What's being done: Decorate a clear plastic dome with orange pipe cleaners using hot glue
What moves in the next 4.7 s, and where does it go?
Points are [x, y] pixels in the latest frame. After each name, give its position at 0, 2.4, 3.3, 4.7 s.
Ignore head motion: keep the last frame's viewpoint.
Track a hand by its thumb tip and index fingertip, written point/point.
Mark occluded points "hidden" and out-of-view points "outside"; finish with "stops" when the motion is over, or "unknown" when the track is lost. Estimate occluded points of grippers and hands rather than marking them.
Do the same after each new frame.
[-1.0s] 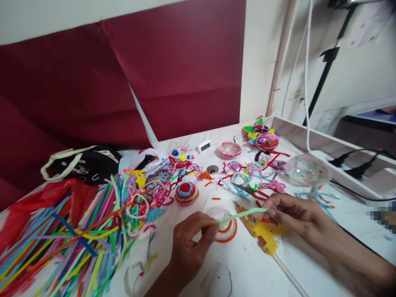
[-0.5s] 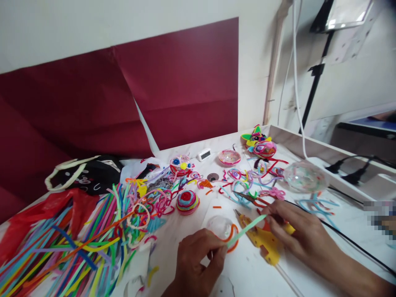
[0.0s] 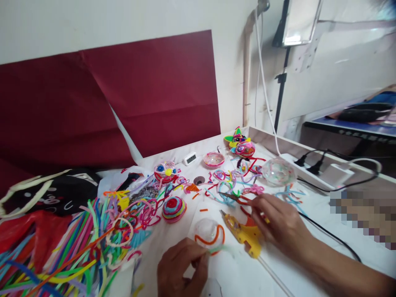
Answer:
light green pipe cleaner: [224, 248] [168, 233] [166, 250] [166, 250]
red pipe cleaner: [260, 160] hidden [279, 183] [217, 205]
left hand: [201, 254]/[207, 259] [159, 235]/[161, 239] [151, 232]/[153, 225] [193, 216]/[197, 214]

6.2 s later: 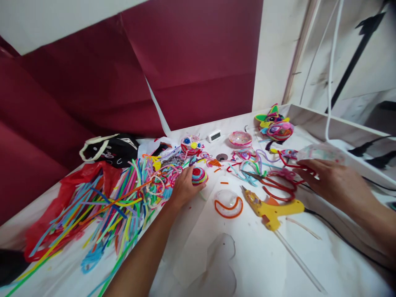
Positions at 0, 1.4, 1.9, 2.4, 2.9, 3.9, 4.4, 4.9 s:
red pipe cleaner: [290, 166] [277, 170] [274, 165] [271, 162] [273, 163] [278, 158] [279, 159] [279, 173]
left hand: [204, 184]/[195, 166] [223, 207]/[229, 197] [222, 211]/[227, 197] [204, 193]/[209, 182] [168, 168]/[171, 165] unknown
right hand: [298, 172]/[298, 166] [295, 178]/[286, 169] [298, 178]/[291, 177] [293, 178]/[291, 173] [292, 183]/[291, 179] [289, 182]/[283, 177] [287, 183]/[281, 176] [274, 182]/[268, 180]

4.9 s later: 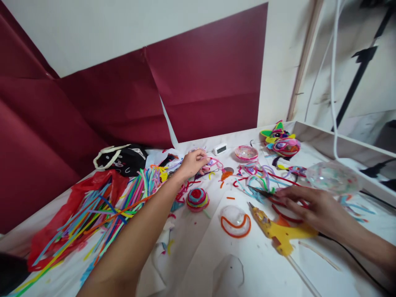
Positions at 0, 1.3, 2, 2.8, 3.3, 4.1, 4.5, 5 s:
clear dome with orange pipe cleaner: [235, 220] [236, 218] [235, 225] [235, 229] [231, 217] stops
pink pipe cleaner eye with purple bead: [211, 164] [221, 209] [227, 218] [226, 223] [215, 213] [223, 216] [224, 216] [226, 220]
left hand: [210, 159]/[208, 159] [219, 206]/[223, 203] [224, 210]/[221, 209] [224, 216]/[222, 213] [213, 205]/[212, 203] [216, 207]/[214, 205] [214, 207]/[217, 205] [213, 210]/[218, 204]
right hand: [284, 199]/[278, 197] [237, 236]/[229, 200] [239, 239]/[228, 201] [240, 243]/[228, 208] [241, 238]/[241, 190] [235, 220]/[237, 195] [238, 219]/[240, 196] [239, 222]/[239, 198]

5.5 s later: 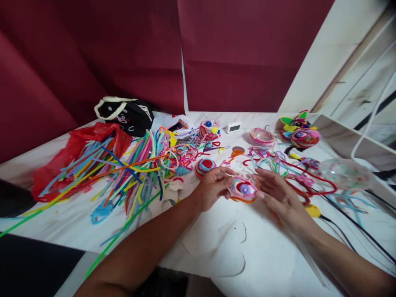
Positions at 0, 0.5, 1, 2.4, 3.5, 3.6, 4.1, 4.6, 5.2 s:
clear dome with orange pipe cleaner: [244, 190] [244, 190] [244, 190] [244, 190] [244, 190] [244, 190] [245, 184] [248, 183] [250, 190]
pink pipe cleaner eye with purple bead: [244, 189] [242, 188] [243, 187] [246, 182] [245, 182] [245, 182] [240, 177] [234, 177] [245, 182]
left hand: [235, 179]/[235, 175] [234, 177]/[232, 175] [234, 177]/[232, 176] [239, 185]/[242, 172] [240, 188]/[243, 173] [239, 188]/[243, 173] [235, 183]/[238, 168] [231, 181]/[235, 168] [238, 187]/[243, 172]

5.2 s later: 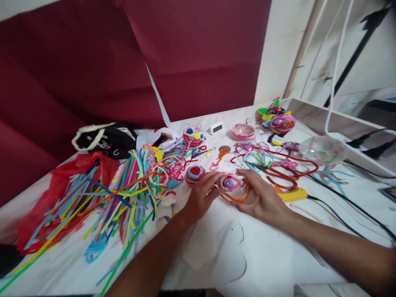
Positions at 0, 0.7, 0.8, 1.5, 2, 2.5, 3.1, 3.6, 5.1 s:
clear dome with orange pipe cleaner: [236, 190] [234, 192] [236, 193] [236, 194] [236, 194] [234, 191] [237, 189] [234, 185] [236, 200]
pink pipe cleaner eye with purple bead: [230, 183] [229, 185] [230, 187] [233, 190] [235, 189] [232, 187] [231, 185] [226, 182] [220, 181]
left hand: [224, 191]/[226, 174] [227, 193]/[227, 175] [228, 194]/[228, 176] [231, 199]/[230, 178] [232, 199]/[225, 172] [224, 191]/[229, 177] [225, 193]/[232, 174] [221, 189]/[226, 173] [219, 184]/[217, 176]

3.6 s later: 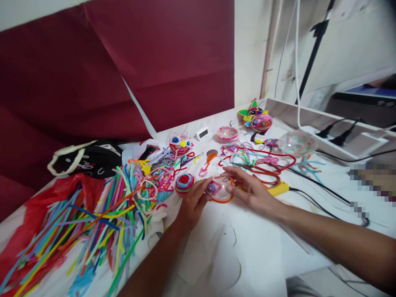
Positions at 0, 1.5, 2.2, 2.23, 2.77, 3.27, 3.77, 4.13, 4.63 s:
clear dome with orange pipe cleaner: [222, 190] [226, 204] stops
left hand: [209, 196]/[212, 179] [207, 191]/[205, 183] stops
right hand: [228, 188]/[223, 169] [236, 187]/[227, 181] [232, 149]/[233, 146] [232, 149]/[233, 146] [230, 144]/[230, 142] [233, 142]/[234, 136] [246, 138]/[249, 134] [271, 150]/[266, 150] [268, 159]/[263, 158]

